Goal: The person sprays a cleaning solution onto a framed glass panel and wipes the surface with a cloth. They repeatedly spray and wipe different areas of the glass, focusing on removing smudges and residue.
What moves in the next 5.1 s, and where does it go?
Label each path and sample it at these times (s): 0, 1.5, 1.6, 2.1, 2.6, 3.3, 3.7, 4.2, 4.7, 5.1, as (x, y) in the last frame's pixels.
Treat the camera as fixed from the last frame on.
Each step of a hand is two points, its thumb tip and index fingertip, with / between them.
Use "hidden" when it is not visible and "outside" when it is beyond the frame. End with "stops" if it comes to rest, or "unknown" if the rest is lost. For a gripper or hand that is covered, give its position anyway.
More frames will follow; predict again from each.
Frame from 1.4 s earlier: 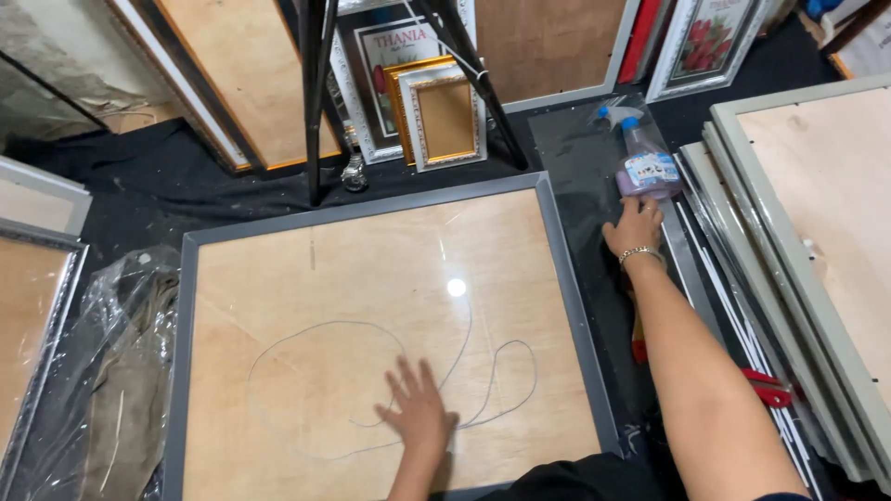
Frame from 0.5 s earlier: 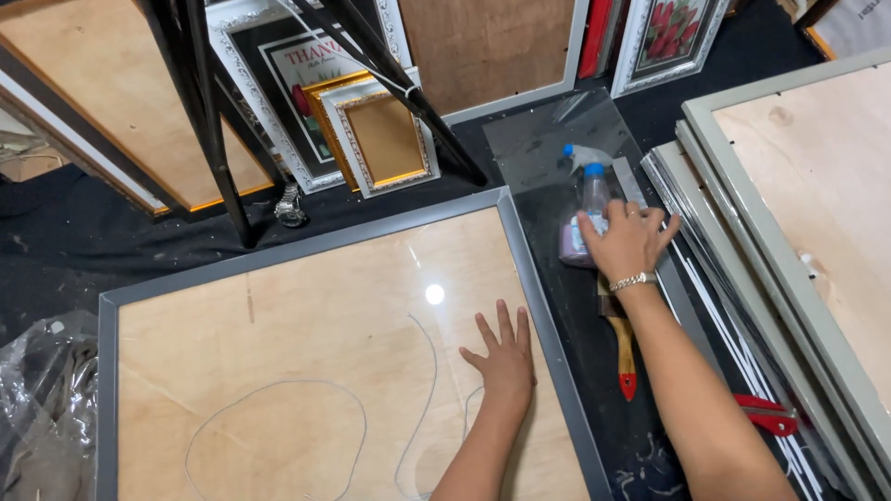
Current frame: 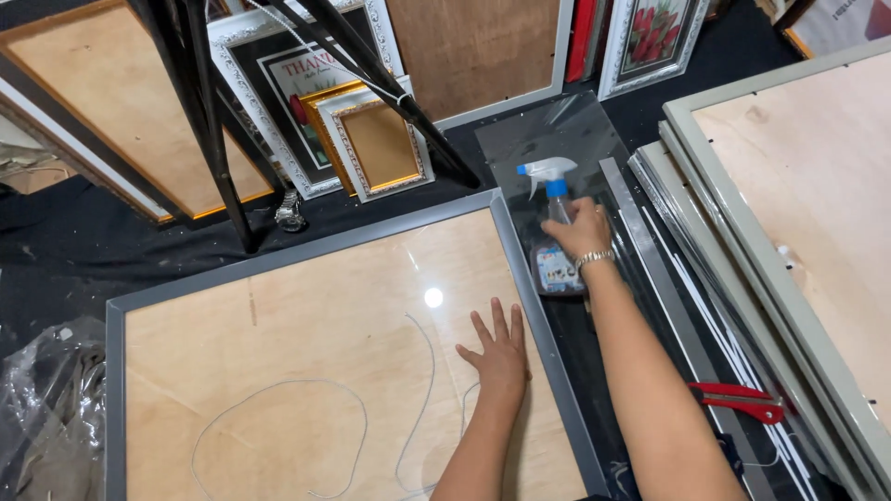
spray bottle with blue nozzle: (558, 239) outside outside outside outside outside outside (450, 414) (585, 258) (587, 254)
left hand: (523, 380)/(515, 310) outside/(346, 487) outside/(347, 485) outside outside outside outside outside/(331, 475) stops
right hand: (545, 228)/(572, 210) (453, 463)/(482, 453) (452, 488)/(479, 476) outside outside outside/(240, 493) outside/(234, 453) (415, 399)/(432, 366) (592, 230)/(613, 220) (642, 276)/(664, 263)

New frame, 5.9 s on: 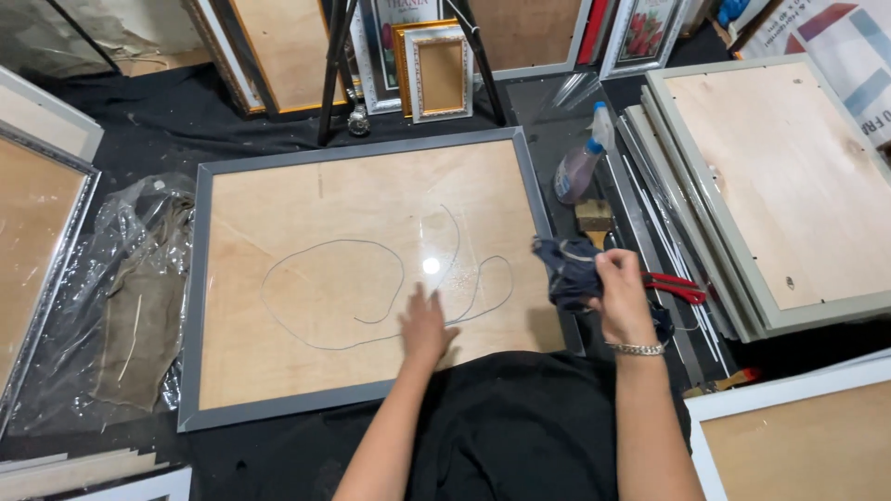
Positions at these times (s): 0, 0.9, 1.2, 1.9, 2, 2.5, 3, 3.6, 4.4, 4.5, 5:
dark navy wiping cloth: (571, 271) (495, 273) (470, 304) (490, 316) (490, 312) (518, 304) (509, 332) (510, 347) (472, 356) (437, 363) (469, 358)
left hand: (457, 333)/(434, 293) (425, 351)/(431, 339) (483, 399)/(484, 389) (462, 384)/(461, 386) (434, 368)/(435, 365) (423, 385)/(399, 331) (422, 382)/(400, 330) (420, 381)/(399, 330) (420, 380)/(400, 329) (412, 379)/(400, 328) (421, 379)/(401, 328)
right hand: (601, 254)/(603, 253) (484, 290)/(484, 268) (481, 316)/(460, 302) (514, 308)/(501, 300) (505, 308)/(503, 296) (530, 307)/(525, 290) (518, 329)/(515, 322) (521, 340)/(510, 338) (470, 354)/(465, 350) (425, 362)/(418, 358) (476, 364)/(472, 358)

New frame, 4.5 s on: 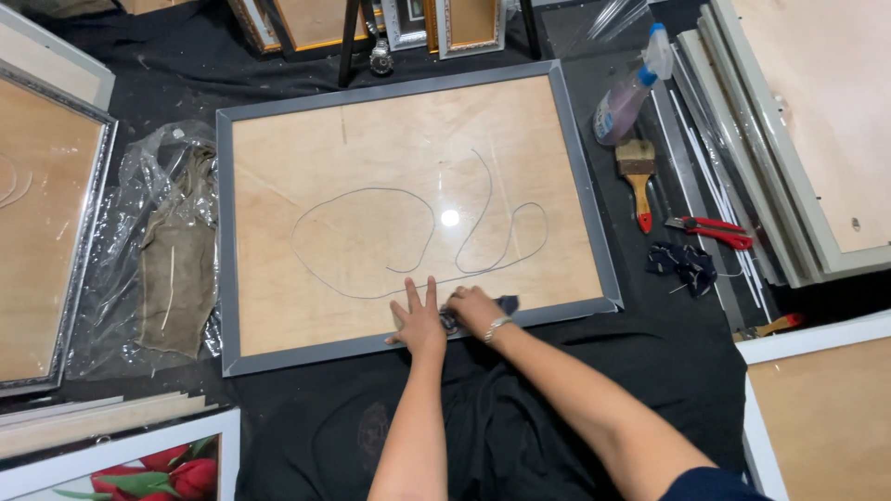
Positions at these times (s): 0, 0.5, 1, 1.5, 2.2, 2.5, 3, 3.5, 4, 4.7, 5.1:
dark navy wiping cloth: (466, 315) (499, 311) (533, 307) (551, 303) (588, 302) (591, 299) (514, 307) (587, 303) (575, 249) (574, 275) (555, 217)
right hand: (454, 315)/(447, 311) (506, 316)/(501, 311) (538, 305)/(534, 304) (562, 304)/(559, 301) (588, 288)/(590, 286) (596, 284)/(590, 287) (519, 303)/(515, 300) (601, 289)/(607, 288) (581, 228)/(588, 230) (594, 260)/(589, 266) (569, 195)/(576, 187)

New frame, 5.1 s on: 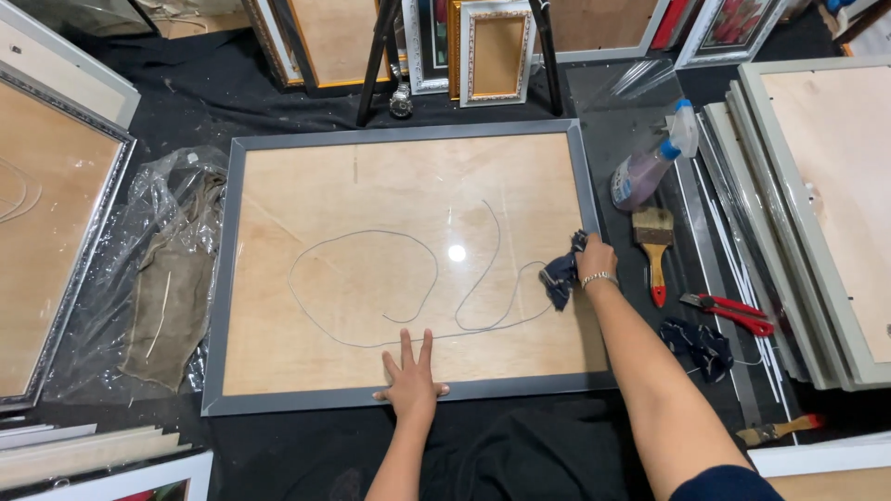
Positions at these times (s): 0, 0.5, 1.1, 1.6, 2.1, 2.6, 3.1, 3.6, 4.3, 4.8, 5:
dark navy wiping cloth: (564, 271) (573, 311) (537, 326) (471, 323) (452, 341) (445, 324) (454, 339) (487, 360) (459, 359) (510, 342) (431, 349)
left hand: (445, 391)/(428, 330) (444, 394)/(430, 332) (444, 392)/(429, 332) (445, 393)/(428, 333) (448, 392)/(427, 336) (442, 392)/(414, 332) (447, 393)/(401, 328) (404, 398)/(386, 335) (405, 376)/(397, 367) (394, 391)/(411, 341) (395, 387)/(411, 337)
right hand: (580, 251)/(588, 243) (601, 300)/(590, 285) (553, 329)/(533, 304) (477, 344)/(463, 324) (454, 362)/(437, 347) (444, 349)/(429, 326) (456, 361)/(437, 345) (492, 362)/(485, 364) (464, 363)/(454, 360) (517, 346)/(508, 340) (433, 368)/(424, 361)

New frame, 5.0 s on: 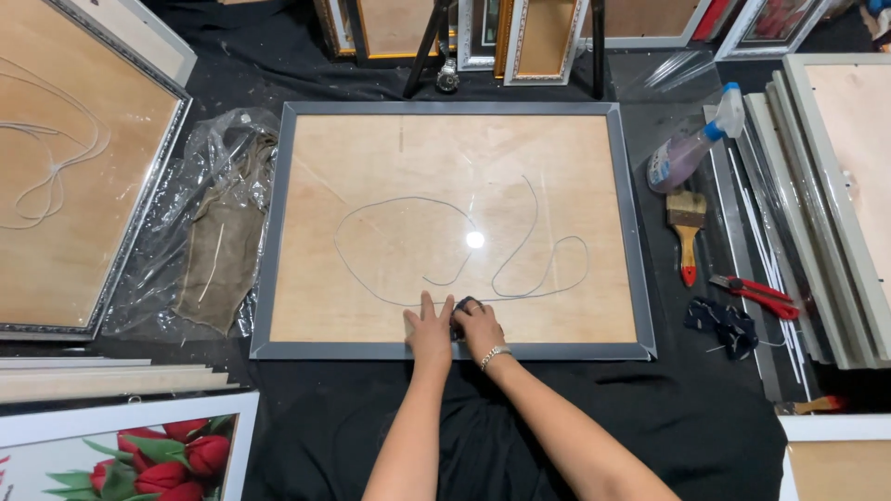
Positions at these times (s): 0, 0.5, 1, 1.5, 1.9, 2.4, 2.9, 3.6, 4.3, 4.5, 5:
dark navy wiping cloth: (464, 315) (509, 327) (532, 324) (601, 312) (469, 307) (477, 305) (467, 309) (497, 264) (589, 253) (541, 254) (573, 237)
right hand: (465, 332)/(457, 325) (513, 324)/(503, 331) (539, 327)/(531, 328) (612, 310)/(598, 310) (473, 315)/(467, 310) (483, 309)/(475, 301) (474, 310)/(465, 300) (499, 280)/(486, 261) (594, 275)/(583, 247) (537, 269)/(534, 247) (568, 252)/(567, 231)

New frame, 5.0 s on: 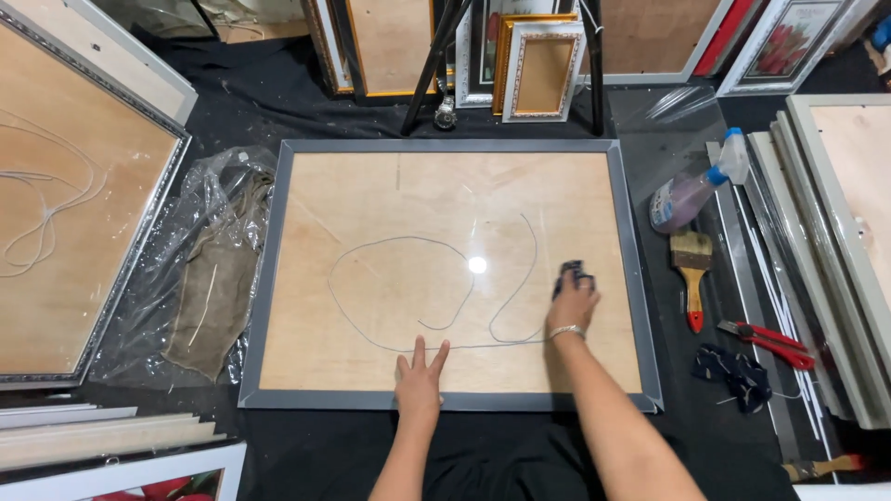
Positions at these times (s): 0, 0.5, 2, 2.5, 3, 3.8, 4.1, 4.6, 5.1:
dark navy wiping cloth: (572, 277) (555, 276) (491, 334) (517, 303) (541, 296) (580, 300) (501, 336) (486, 271) (576, 243)
left hand: (436, 400)/(444, 340) (436, 401)/(445, 342) (409, 397)/(444, 341) (411, 398)/(444, 340) (413, 398)/(443, 340) (467, 357)/(449, 324) (480, 333)/(459, 307) stops
right hand: (568, 292)/(566, 270) (551, 294)/(547, 272) (498, 352)/(482, 337) (525, 324)/(507, 304) (543, 318)/(529, 296) (585, 322)/(568, 298) (518, 355)/(494, 344) (491, 291)/(471, 273) (578, 269)/(570, 243)

